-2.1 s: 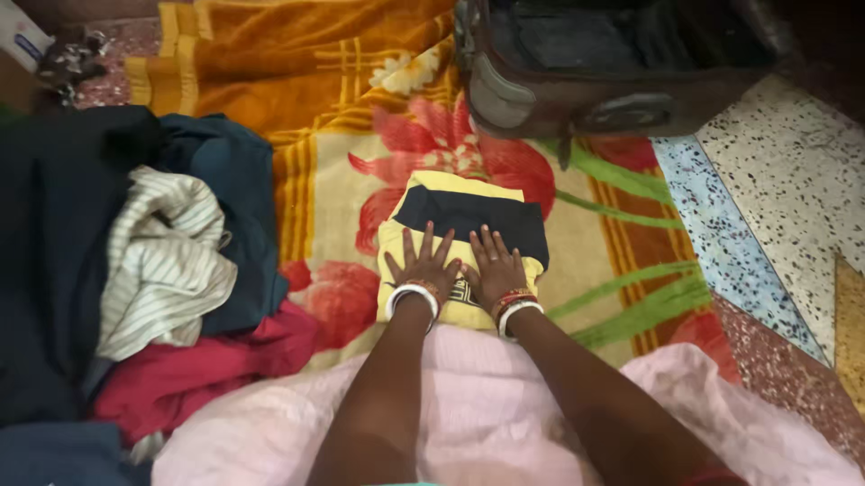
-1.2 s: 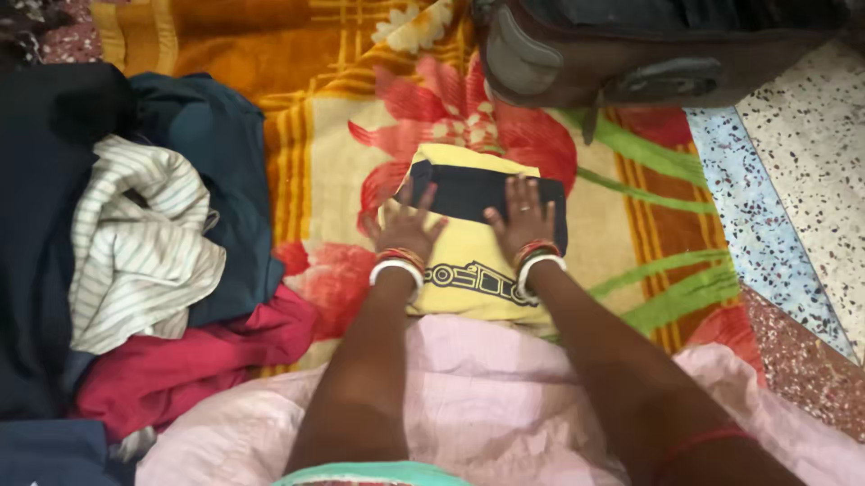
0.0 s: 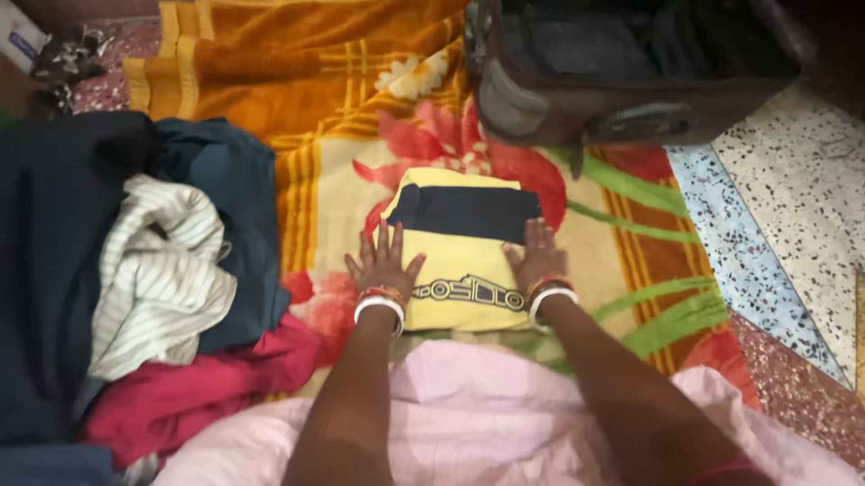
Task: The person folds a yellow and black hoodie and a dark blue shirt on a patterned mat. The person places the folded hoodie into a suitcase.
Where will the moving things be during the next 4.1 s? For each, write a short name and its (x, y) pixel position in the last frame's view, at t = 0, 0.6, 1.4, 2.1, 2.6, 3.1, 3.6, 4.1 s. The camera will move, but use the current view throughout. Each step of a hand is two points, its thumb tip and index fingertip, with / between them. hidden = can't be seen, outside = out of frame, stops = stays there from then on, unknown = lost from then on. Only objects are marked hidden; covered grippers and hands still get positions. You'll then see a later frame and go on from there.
yellow and black hoodie: (464, 248) (466, 253) (462, 249) (596, 137) (551, 46) stops
left hand: (426, 255)/(399, 222) (437, 267)/(398, 234) (424, 242)/(416, 230) (535, 123)/(510, 87) (532, 55)/(490, 20) (577, 143)/(559, 81) (592, 187)/(592, 88) (564, 190)/(553, 101)
right hand: (505, 246)/(532, 218) (517, 264)/(548, 244) (512, 231)/(497, 238) (664, 96)/(652, 110) outside (615, 70)/(611, 53) (638, 135)/(634, 101) (613, 134)/(616, 95)

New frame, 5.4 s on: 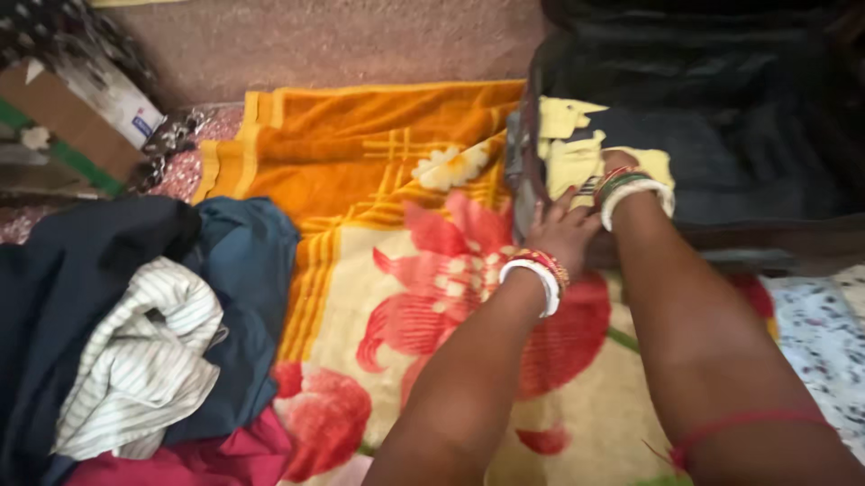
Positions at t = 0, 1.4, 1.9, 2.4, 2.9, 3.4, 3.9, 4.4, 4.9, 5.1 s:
dark navy trousers: (61, 283) (61, 283) (61, 283) (61, 283) (61, 283) (61, 283) (61, 283) (51, 289) (108, 333) (268, 302)
left hand: (574, 243)/(599, 217) (567, 215)/(572, 186) (579, 237)/(578, 188) (562, 274)/(559, 194) (520, 416)/(466, 276) (360, 409)/(354, 338) (239, 392)/(195, 325) (53, 343)/(46, 340) (278, 407)/(209, 344) (335, 403)/(229, 319)
right hand: (587, 145)/(573, 153) (577, 224)/(583, 183) (581, 242)/(587, 181) (596, 271)/(597, 194) (551, 346)/(541, 277) (408, 391)/(396, 322) (259, 409)/(226, 345) (217, 413)/(187, 352) (390, 249)/(368, 238) (528, 213)/(488, 198)

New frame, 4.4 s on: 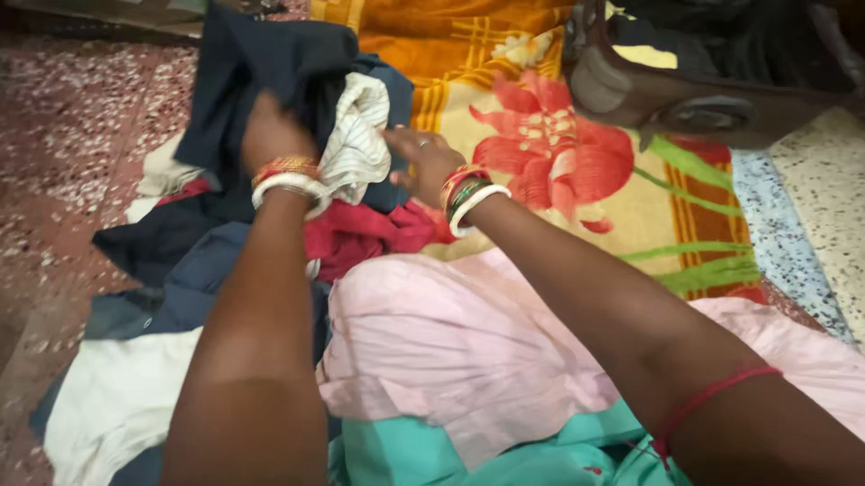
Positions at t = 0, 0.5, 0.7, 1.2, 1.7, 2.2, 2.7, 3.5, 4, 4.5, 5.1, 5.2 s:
dark navy trousers: (264, 88) (335, 104) (438, 97) (562, 113) (659, 163) (687, 183) (509, 145) (628, 180) (583, 220) (559, 215) (635, 198) (651, 187)
white striped shirt: (355, 135) (355, 135) (355, 135) (355, 135) (355, 135) (355, 135) (333, 102) (317, 164) stops
left hand: (287, 116)/(279, 115) (540, 91)/(519, 50) (511, 146)/(471, 77) (560, 104)/(561, 61) (629, 208)/(622, 146) (483, 246)/(478, 232) (240, 103)/(208, 74) (464, 174)/(464, 147) (503, 160)/(505, 117) (534, 208)/(523, 190) (533, 184)/(539, 185) (525, 173)/(535, 176)
right hand: (394, 181)/(382, 134) (537, 70)/(510, 72) (652, 27)/(615, 33) (677, 148)/(655, 156) (751, 150)/(709, 152) (764, 181)/(723, 175) (568, 163)/(563, 170) (654, 220)/(637, 219) (639, 240)/(672, 226) (542, 271)/(538, 245) (767, 159)/(729, 149) (741, 175)/(710, 166)

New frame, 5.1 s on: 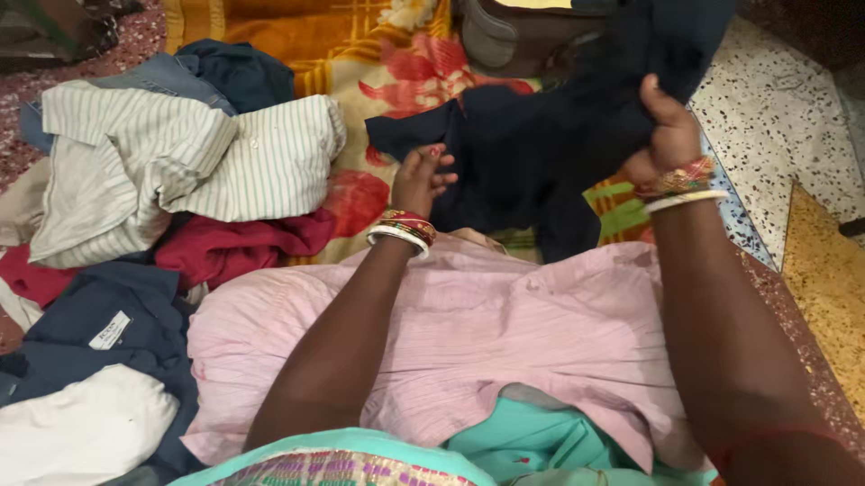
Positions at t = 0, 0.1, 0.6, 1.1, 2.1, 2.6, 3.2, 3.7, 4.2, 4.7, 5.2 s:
dark navy trousers: (547, 142) (560, 127) (483, 183) (507, 180) (551, 165) (502, 142) (489, 190) (483, 190) (469, 203) (467, 201) (514, 135)
left hand: (430, 146)/(442, 145) (414, 136)/(434, 136) (460, 225)/(439, 206) (458, 188)/(444, 148) (440, 213)/(428, 163) (361, 73)/(369, 73) (384, 151)/(368, 159) (390, 154)/(358, 157) (453, 182)/(436, 181) (449, 159)/(425, 158) (559, 99)/(529, 82)
right hand: (649, 81)/(615, 75) (623, 103)/(597, 98) (470, 263)/(467, 255) (592, 159)/(577, 150) (676, 90)/(670, 75) (691, 97)/(669, 91) (607, 137)/(609, 134) (580, 132)/(591, 133) (478, 191)/(487, 167) (461, 214)/(469, 172) (495, 166)/(530, 120)

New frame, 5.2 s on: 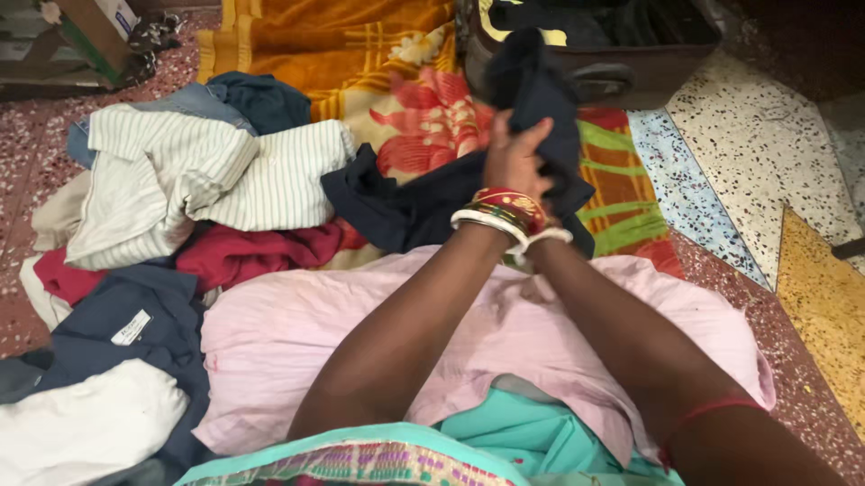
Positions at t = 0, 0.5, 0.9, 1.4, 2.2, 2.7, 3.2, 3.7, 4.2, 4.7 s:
dark navy trousers: (507, 155) (642, 72) (501, 193) (491, 181) (480, 188) (486, 184) (474, 186) (452, 177) (456, 206) (424, 197)
left hand: (545, 123)/(520, 109) (520, 39)/outside (367, 158)/(346, 152) (340, 139)/(330, 124) (298, 143)/(290, 139) (298, 141)/(288, 137) (280, 141)/(271, 139) (308, 129)/(236, 127) (438, 186)/(436, 167) (396, 156)/(379, 156)
right hand: (491, 183)/(522, 143) (685, 8)/outside (538, 205)/(537, 186) (502, 223)/(510, 191) (499, 214)/(500, 203) (548, 155)/(547, 156) (480, 232)/(489, 205) (536, 173)/(531, 158) (521, 193)/(515, 180) (560, 163)/(556, 161)

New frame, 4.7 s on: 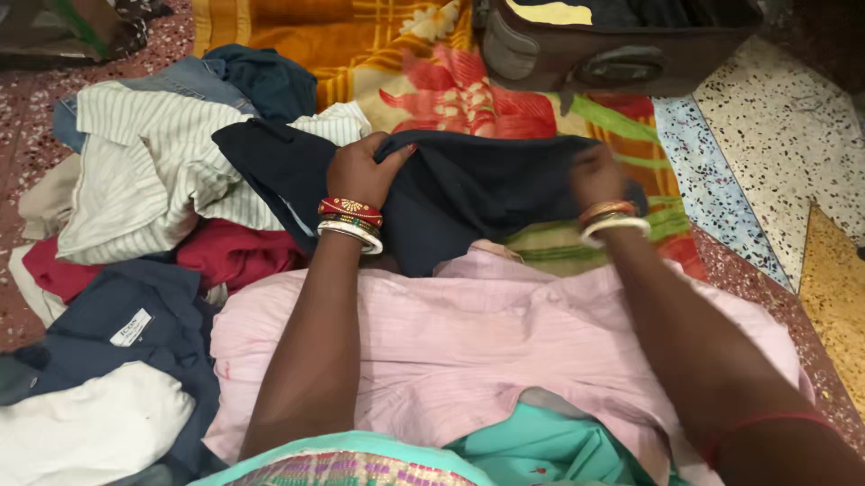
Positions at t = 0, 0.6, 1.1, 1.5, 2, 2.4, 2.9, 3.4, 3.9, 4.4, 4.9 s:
dark navy trousers: (439, 189) (431, 187) (446, 218) (434, 158) (410, 214) (399, 215) stops
left hand: (413, 147)/(393, 146) (397, 144)/(381, 125) (445, 185)/(441, 163) (341, 118)/(352, 104) (513, 196)/(514, 167) (478, 170)/(488, 160) (506, 163)/(513, 162) (547, 164)/(543, 162) (522, 185)/(520, 187) (535, 163)/(537, 160) (501, 180)/(512, 165)
right hand: (586, 154)/(582, 152) (613, 142)/(615, 133) (541, 194)/(524, 170) (613, 132)/(642, 129) (551, 174)/(560, 166) (575, 185)/(575, 170) (585, 181)/(580, 165) (566, 168)/(575, 146) (548, 183)/(548, 166) (553, 166)/(556, 160) (598, 140)/(607, 117)

